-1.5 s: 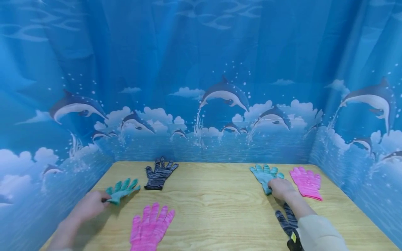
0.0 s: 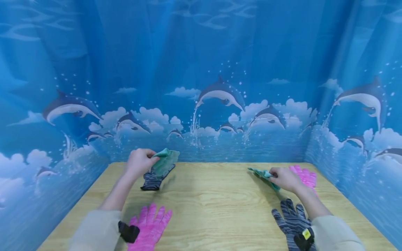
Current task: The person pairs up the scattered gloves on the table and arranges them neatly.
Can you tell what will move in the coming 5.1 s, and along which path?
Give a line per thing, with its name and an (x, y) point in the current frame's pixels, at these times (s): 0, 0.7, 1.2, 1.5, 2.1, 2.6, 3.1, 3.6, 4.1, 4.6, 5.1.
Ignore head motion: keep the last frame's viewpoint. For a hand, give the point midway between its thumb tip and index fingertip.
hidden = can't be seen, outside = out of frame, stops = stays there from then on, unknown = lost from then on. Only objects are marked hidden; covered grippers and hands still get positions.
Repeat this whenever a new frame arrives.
teal knit glove: (165, 161) (186, 172) (188, 185) (187, 188) (182, 192) (182, 199) stops
teal knit glove: (264, 176) (260, 171) (252, 167) (244, 171) (236, 172) (224, 173) (213, 169) (196, 167) (185, 178) (183, 182) (182, 185)
left hand: (158, 158) (180, 170) (181, 189) (182, 196) (184, 213) (190, 215) (190, 218) (190, 221) stops
right hand: (268, 179) (268, 169) (260, 167) (252, 169) (243, 171) (231, 173) (220, 168) (204, 169) (192, 178) (184, 189) (183, 193)

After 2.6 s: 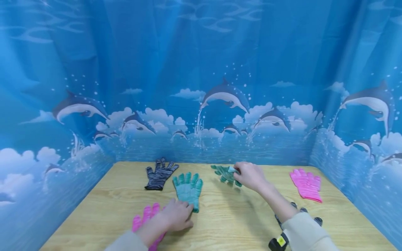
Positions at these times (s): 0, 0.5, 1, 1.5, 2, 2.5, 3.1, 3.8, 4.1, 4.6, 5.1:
teal knit glove: (227, 174) (217, 170) (200, 168) (188, 178) (186, 183) (185, 185) (186, 189) (187, 190) (188, 192) stops
right hand: (234, 175) (223, 169) (208, 169) (195, 179) (187, 189) (186, 193) (186, 198) (186, 203) (193, 207) (195, 211) (202, 190)

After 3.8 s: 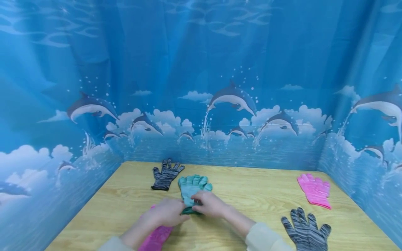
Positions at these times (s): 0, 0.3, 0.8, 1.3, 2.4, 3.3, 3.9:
left hand: (185, 220) (196, 218) (197, 222) (196, 223) (204, 225) (205, 226) unknown
right hand: (191, 204) (199, 208) (201, 212) (207, 192) (207, 189) (202, 185) (208, 186)

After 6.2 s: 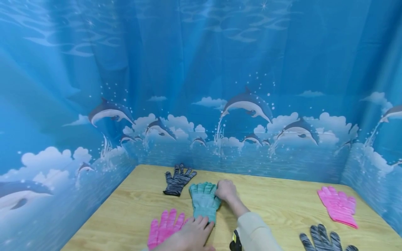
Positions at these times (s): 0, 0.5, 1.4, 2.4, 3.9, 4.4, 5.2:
left hand: (215, 237) (214, 237) (215, 237) (214, 238) (198, 198) (194, 203) (202, 198)
right hand: (218, 191) (216, 190) (212, 186) (213, 190) (207, 193) stops

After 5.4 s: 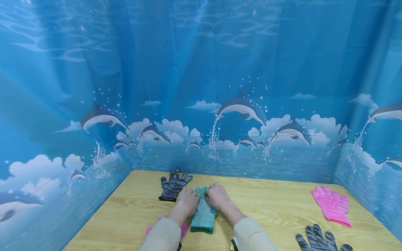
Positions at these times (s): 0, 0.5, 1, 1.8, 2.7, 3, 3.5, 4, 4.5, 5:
left hand: (197, 202) (196, 204) (196, 205) (196, 206) (197, 208) (197, 209) (199, 208) (200, 207) (200, 206) (200, 221)
right hand: (204, 196) (206, 196) (203, 194) (203, 196) (205, 196) (205, 192) (202, 196) (203, 196) (205, 196) (212, 208)

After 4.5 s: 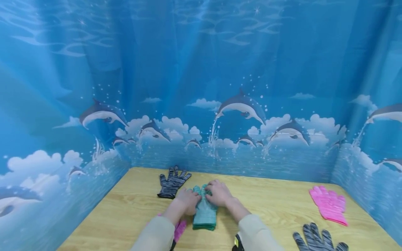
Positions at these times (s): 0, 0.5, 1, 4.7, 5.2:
pink knit glove: (180, 229) (180, 229) (180, 229) (157, 219) (156, 211)
left hand: (199, 204) (198, 218) (200, 217) (150, 225) (148, 207)
right hand: (204, 194) (211, 206) (211, 204) (329, 217) unknown

